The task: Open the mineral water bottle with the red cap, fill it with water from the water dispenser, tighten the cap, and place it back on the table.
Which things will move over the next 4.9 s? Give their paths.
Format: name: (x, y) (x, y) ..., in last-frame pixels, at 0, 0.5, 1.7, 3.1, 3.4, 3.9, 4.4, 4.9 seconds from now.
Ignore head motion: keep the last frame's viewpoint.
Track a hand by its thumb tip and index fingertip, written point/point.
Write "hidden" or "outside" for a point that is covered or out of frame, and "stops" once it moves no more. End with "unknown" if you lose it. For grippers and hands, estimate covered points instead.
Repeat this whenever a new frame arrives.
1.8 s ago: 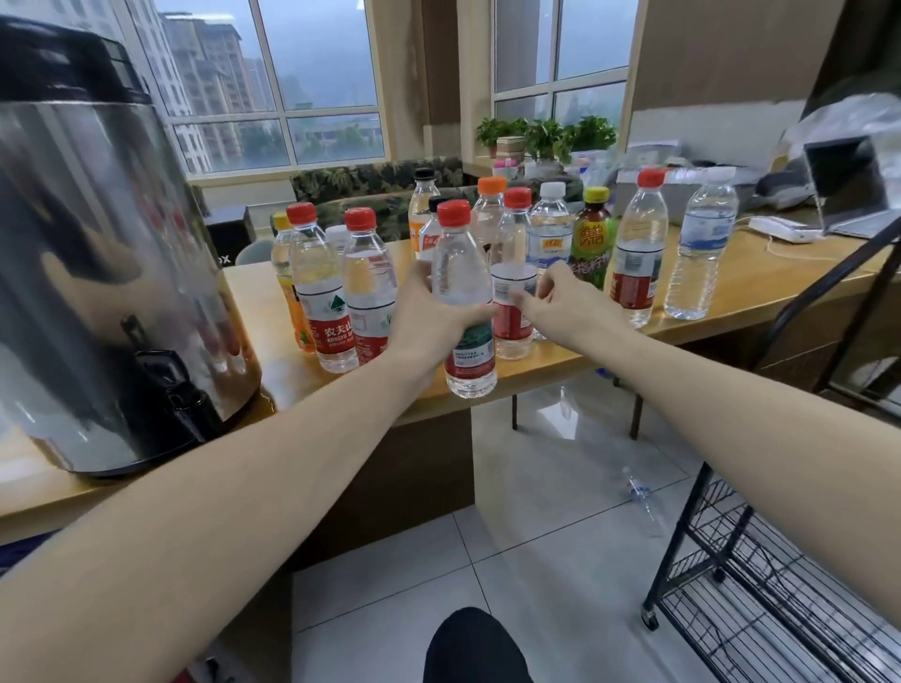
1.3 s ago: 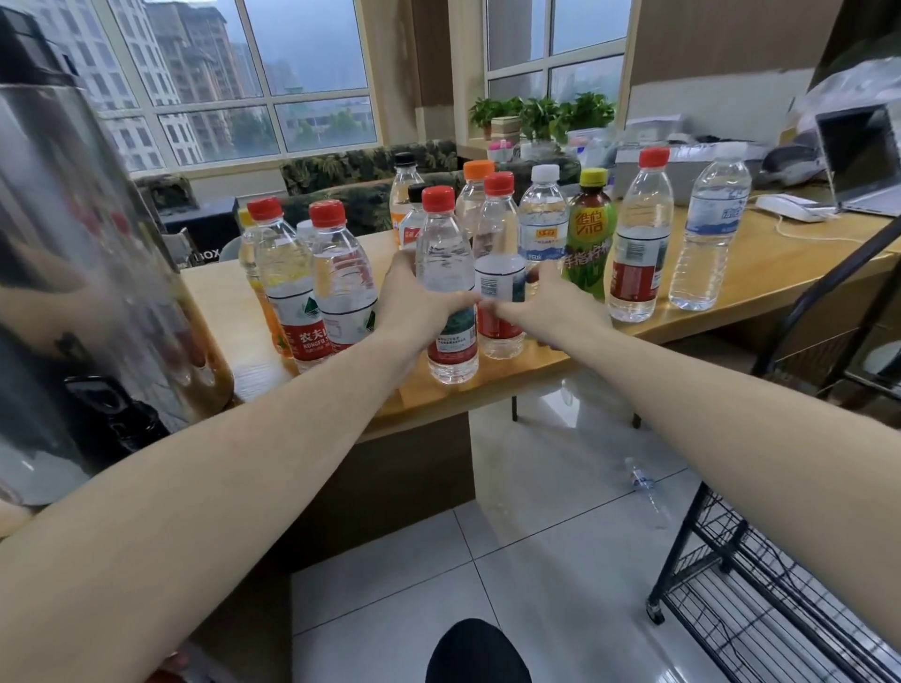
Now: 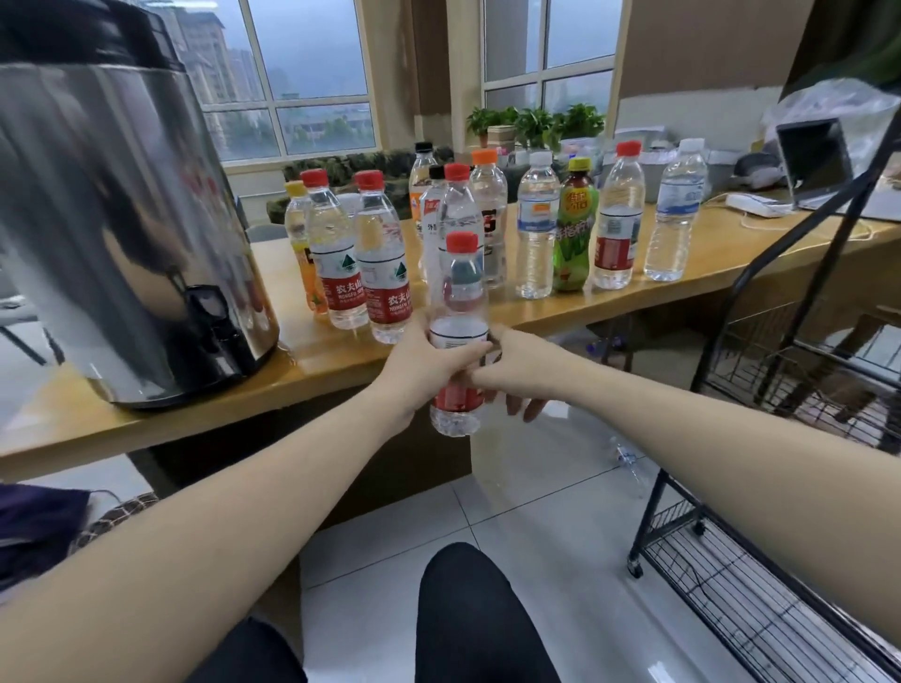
clear water bottle with red and white label: (458, 341) (364, 433) (292, 461) (249, 473) (253, 457) (256, 449) stops
red bottle cap: (462, 242) (401, 360) (312, 391) (258, 316) (222, 296) (181, 271) (145, 296) (149, 346)
black dispenser tap lever: (208, 304) (208, 304) (208, 304) (208, 304) (208, 304) (203, 306) (177, 317) hidden
left hand: (488, 347)/(450, 308) (396, 446)/(372, 388) (335, 464)/(307, 403) (279, 465)/(242, 417) (280, 447)/(238, 407) (283, 439)/(231, 388) (284, 434)/(249, 396) (284, 436)/(251, 394)
right hand: (461, 377)/(473, 348) (381, 321)/(407, 357) (308, 399)/(310, 378) (249, 314)/(261, 331) (204, 266)/(208, 287) (170, 253)/(174, 282) (144, 290)/(149, 309) (144, 340)/(153, 341)

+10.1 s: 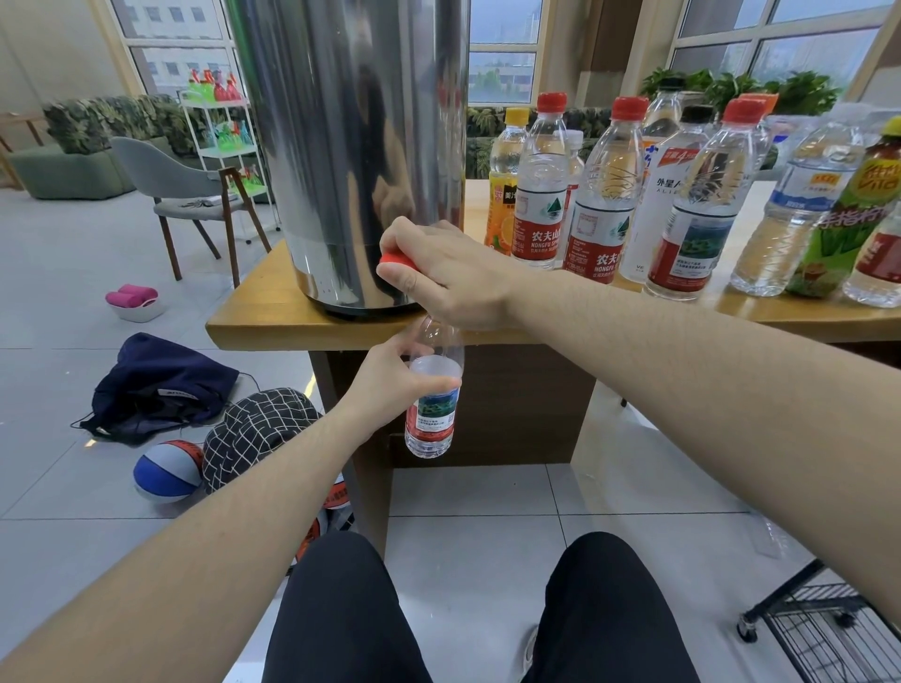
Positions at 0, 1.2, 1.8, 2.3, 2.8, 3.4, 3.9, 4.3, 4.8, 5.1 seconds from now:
red bottle cap: (396, 260) (383, 237) stops
right hand: (384, 264)/(389, 261) (385, 230)/(386, 241) (388, 222)/(388, 237) stops

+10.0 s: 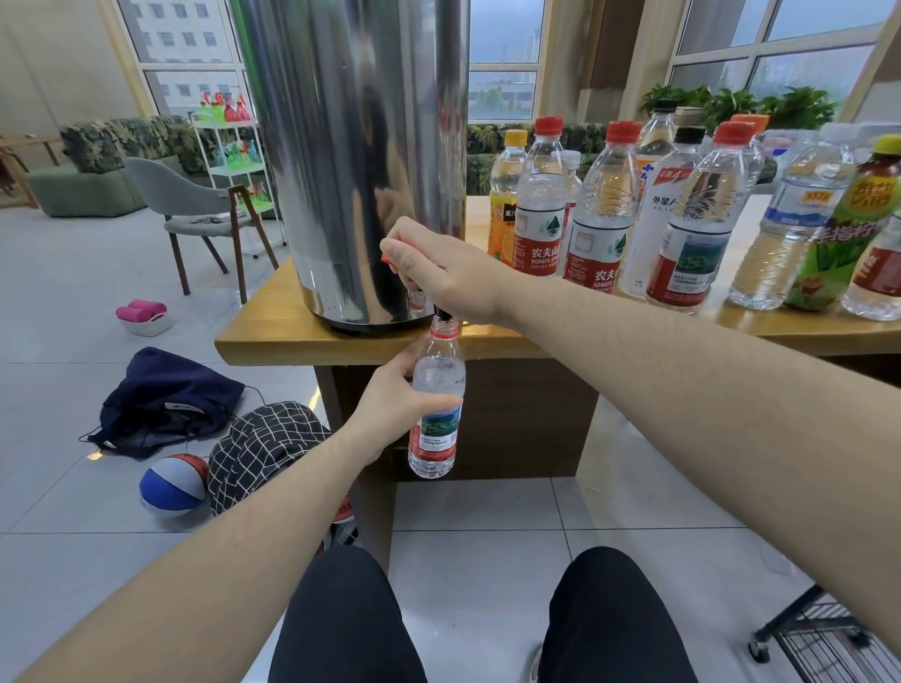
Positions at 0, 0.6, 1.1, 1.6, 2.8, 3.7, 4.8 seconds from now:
clear water bottle with red and white label: (436, 400) (437, 401) (437, 401) (437, 402) (436, 402) (476, 422) (511, 417)
red bottle cap: (386, 259) (387, 258) (387, 257) (388, 255) (439, 204) (496, 330) (530, 331)
left hand: (463, 395)/(429, 337) (464, 396)/(430, 339) (464, 396)/(430, 340) (463, 396)/(431, 343) (462, 398)/(435, 347) (501, 425)/(472, 356) (541, 421)/(513, 352)
right hand: (388, 243)/(392, 261) (389, 242)/(392, 260) (388, 241)/(392, 261) (390, 238)/(394, 259) (443, 176)/(414, 222) (489, 334)/(478, 313) (495, 345)/(504, 328)

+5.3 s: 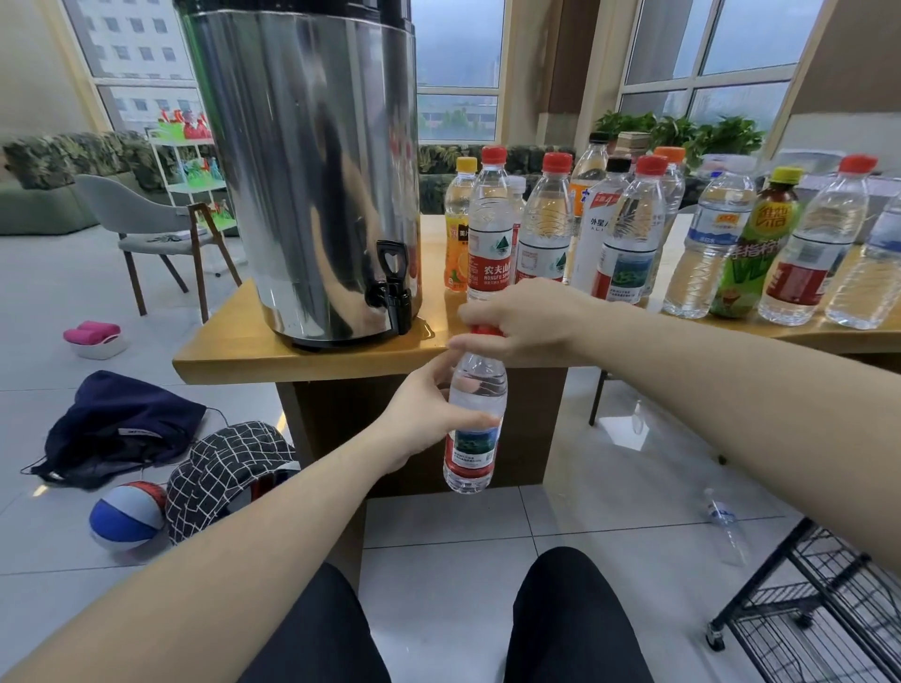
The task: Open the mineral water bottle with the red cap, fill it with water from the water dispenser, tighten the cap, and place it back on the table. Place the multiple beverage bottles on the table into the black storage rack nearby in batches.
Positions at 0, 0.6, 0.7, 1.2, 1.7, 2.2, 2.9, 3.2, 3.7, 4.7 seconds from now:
clear water bottle with red and white label: (476, 414) (491, 410) (501, 409) (554, 387) (660, 364) (699, 342) (721, 287) (770, 229) outside outside
clear water bottle with red cap: (631, 244) (631, 244) (631, 244) (631, 244) (631, 244) (629, 244) (646, 251) (683, 223) outside outside
red bottle cap: (486, 331) (506, 319) (507, 315) (565, 297) (695, 268) (740, 253) (754, 205) (820, 146) outside outside
left hand: (502, 417)/(473, 352) (519, 410)/(491, 337) (527, 408)/(496, 339) (586, 383)/(545, 315) (678, 353)/(655, 276) (669, 249)/(602, 198) (685, 235)/(644, 214) (730, 201)/(689, 188) outside outside
right hand: (451, 338)/(475, 338) (474, 317)/(501, 331) (478, 312)/(507, 332) (538, 329)/(558, 291) (647, 320)/(669, 290) (685, 294)/(719, 274) (698, 240)/(743, 233) (755, 181)/(796, 178) outside outside

